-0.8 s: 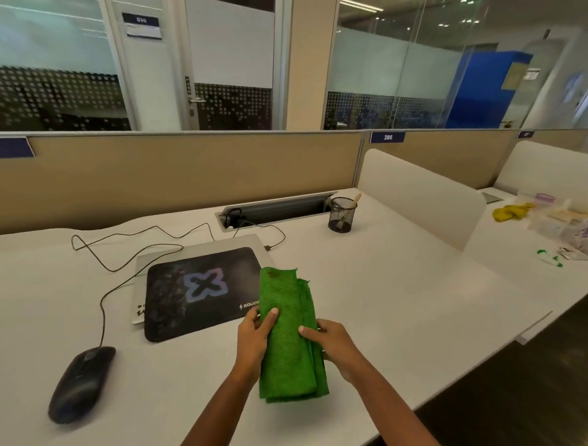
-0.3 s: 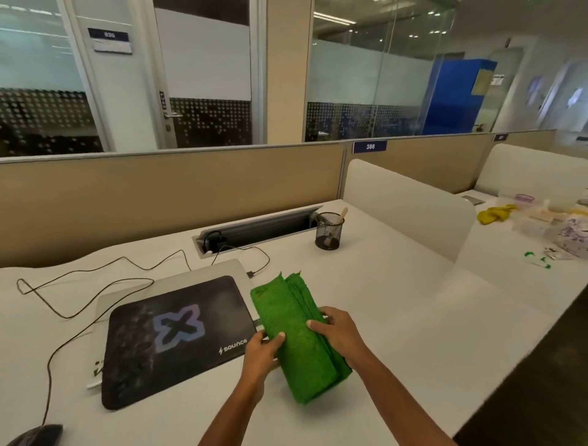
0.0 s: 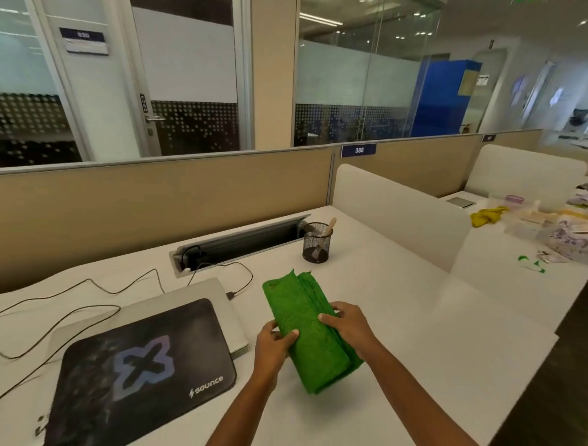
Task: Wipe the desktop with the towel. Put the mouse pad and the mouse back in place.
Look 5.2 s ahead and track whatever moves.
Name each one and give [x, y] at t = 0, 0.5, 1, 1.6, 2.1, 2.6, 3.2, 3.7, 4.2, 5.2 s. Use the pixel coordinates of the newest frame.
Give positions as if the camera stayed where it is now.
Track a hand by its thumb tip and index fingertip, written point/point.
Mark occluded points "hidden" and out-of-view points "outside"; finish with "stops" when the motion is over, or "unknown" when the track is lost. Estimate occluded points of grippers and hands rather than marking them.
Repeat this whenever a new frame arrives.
green towel: [312, 331] [348, 291] [348, 290] stops
black mouse pad: [142, 372] [142, 372] [142, 372] [142, 372] [142, 372] [155, 366] [156, 367] [160, 399] outside outside
left hand: [296, 333]/[284, 321] [337, 293]/[328, 289] [342, 287]/[326, 283] [280, 324]/[285, 323] [125, 381]/[121, 370] [79, 391]/[68, 390] [61, 388]/[72, 393] [50, 428]/[56, 429] outside outside
right hand: [318, 317]/[320, 311] [352, 280]/[354, 275] [354, 281]/[358, 275] [311, 304]/[303, 301] [217, 338]/[221, 328] [203, 346]/[218, 340] [222, 329]/[222, 328] [233, 351]/[229, 358] [253, 385]/[258, 405] [264, 416]/[267, 433]

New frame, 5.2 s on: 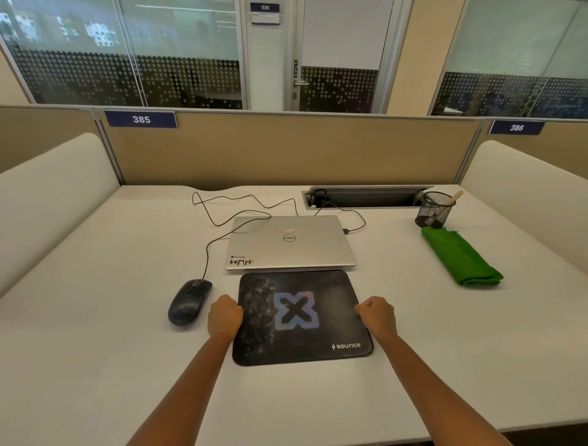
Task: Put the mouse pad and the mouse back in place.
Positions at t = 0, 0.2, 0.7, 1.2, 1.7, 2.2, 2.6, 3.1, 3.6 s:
black wired mouse: [189, 302] [189, 302] [189, 302] [190, 301] [198, 297] [259, 289] [295, 304] [291, 306] [294, 312]
left hand: [236, 304]/[234, 309] [238, 305]/[233, 305] [192, 295]/[187, 286] [154, 308]/[149, 290] [156, 307]/[152, 288] [219, 303]/[214, 283] [259, 311]/[249, 290] stops
right hand: [360, 310]/[362, 319] [357, 310]/[362, 306] [265, 297]/[270, 279] [167, 297]/[192, 272] [177, 305]/[187, 281] [239, 294]/[251, 271] [277, 307]/[288, 285] [274, 307]/[285, 285] [325, 302]/[329, 285]

